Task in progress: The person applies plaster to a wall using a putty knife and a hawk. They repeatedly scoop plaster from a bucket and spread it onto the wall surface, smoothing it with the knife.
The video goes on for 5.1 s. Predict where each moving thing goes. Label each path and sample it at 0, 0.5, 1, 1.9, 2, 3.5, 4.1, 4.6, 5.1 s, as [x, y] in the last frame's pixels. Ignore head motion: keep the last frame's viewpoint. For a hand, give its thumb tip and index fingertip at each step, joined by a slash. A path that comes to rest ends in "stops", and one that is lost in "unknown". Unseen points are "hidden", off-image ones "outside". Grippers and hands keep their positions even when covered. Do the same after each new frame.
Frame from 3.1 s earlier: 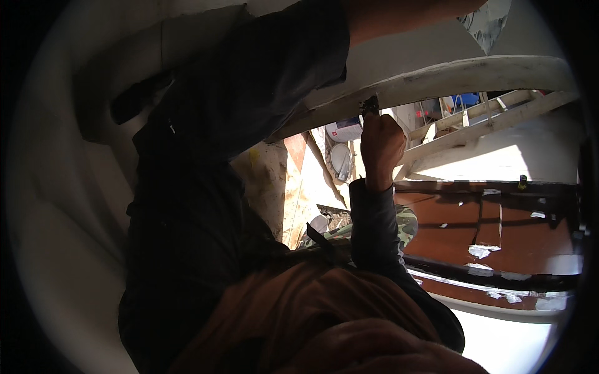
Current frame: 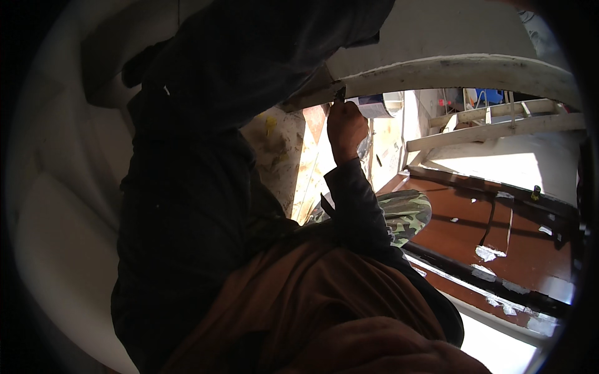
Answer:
small putty knife: [340, 95] [337, 94] [370, 105] [508, 96] [500, 96] [322, 97] [319, 103] [322, 97] [324, 101]
right hand: [337, 102]/[337, 111] [334, 101]/[335, 112] [370, 112]/[365, 130] [507, 113]/[491, 127] [499, 112]/[482, 127] [320, 105]/[321, 115] [316, 107]/[317, 119] [320, 104]/[321, 111] [320, 106]/[323, 114]

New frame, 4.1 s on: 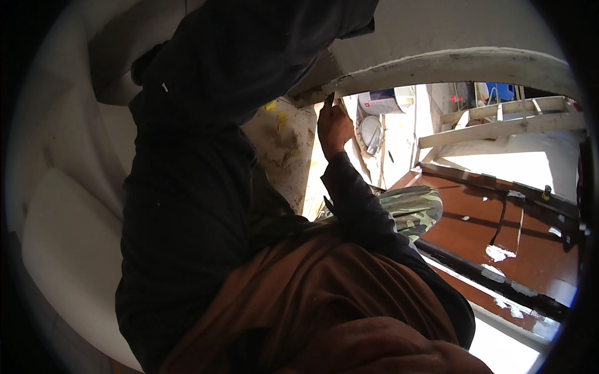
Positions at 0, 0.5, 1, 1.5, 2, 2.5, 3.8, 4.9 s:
small putty knife: [329, 98] [332, 92] [335, 97] [330, 96] [329, 91] [332, 93] [395, 96] [539, 143]
right hand: [326, 103]/[328, 115] [330, 99]/[332, 106] [330, 101]/[334, 110] [328, 103]/[331, 112] [326, 98]/[327, 109] [327, 99]/[330, 109] [396, 107]/[388, 124] [553, 158]/[533, 168]

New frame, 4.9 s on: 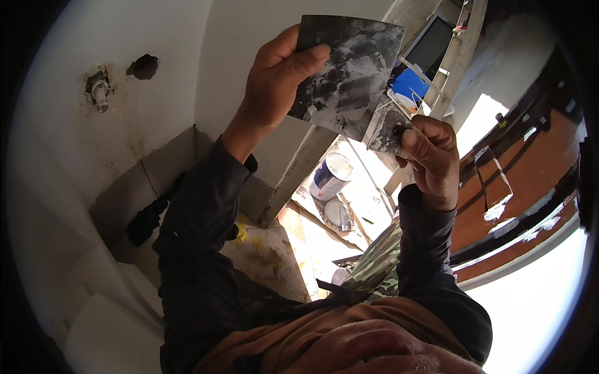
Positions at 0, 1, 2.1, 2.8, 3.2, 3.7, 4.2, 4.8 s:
small putty knife: [388, 129] [394, 106] [275, 209] [273, 211] [274, 209] [276, 214] stops
plaster-smeared metal plate (hawk): [346, 75] [337, 62] [290, 78] [299, 79] [291, 82] [287, 81] [284, 85] [292, 89]
left hand: [322, 49]/[335, 40] [315, 41]/[329, 27] [256, 157]/[270, 147] [262, 151]/[275, 143] [249, 154]/[263, 147] [245, 151]/[260, 144] [239, 157]/[254, 151] [239, 158]/[254, 154]
right hand: [404, 124]/[404, 147] [404, 106]/[407, 127] [275, 213]/[280, 218] [274, 216]/[281, 223] [276, 213]/[282, 219] [275, 220]/[282, 226] stops

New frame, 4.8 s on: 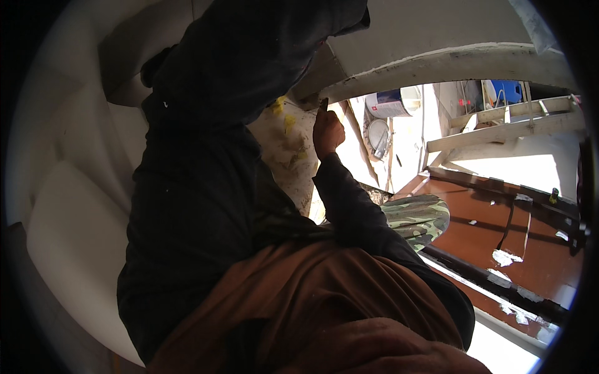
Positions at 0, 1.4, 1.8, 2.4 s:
small putty knife: [323, 104] [325, 103] [338, 127] [553, 124]
right hand: [321, 109]/[322, 119] [325, 109]/[327, 117] [348, 134]/[340, 140] [542, 136]/[557, 120]

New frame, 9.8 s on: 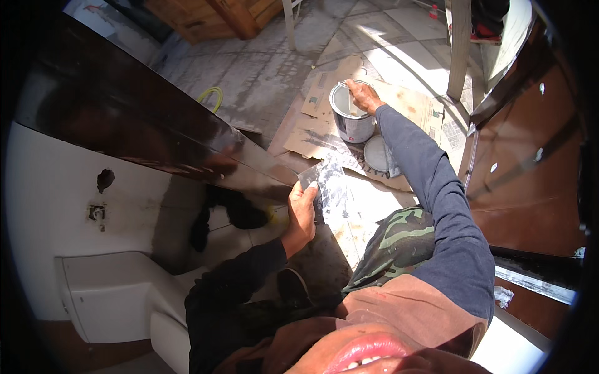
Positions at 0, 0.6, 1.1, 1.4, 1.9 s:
small putty knife: hidden hidden [374, 60] [387, 39] [352, 92]
plaster-smeared metal plate (hawk): [325, 190] [332, 146] [320, 118] [327, 109] [337, 100]
wooden stirring stick: [344, 86] [348, 88] [360, 89] [364, 73] [348, 98]
left hand: [314, 188]/[318, 178] [319, 151]/[317, 147] [312, 121]/[311, 124] [320, 111]/[317, 111] [332, 99]/[329, 101]
right hand: [353, 90]/[349, 88] [355, 91]/[352, 90] [373, 66]/[374, 65] [384, 49]/[383, 43] [369, 97]/[357, 84]

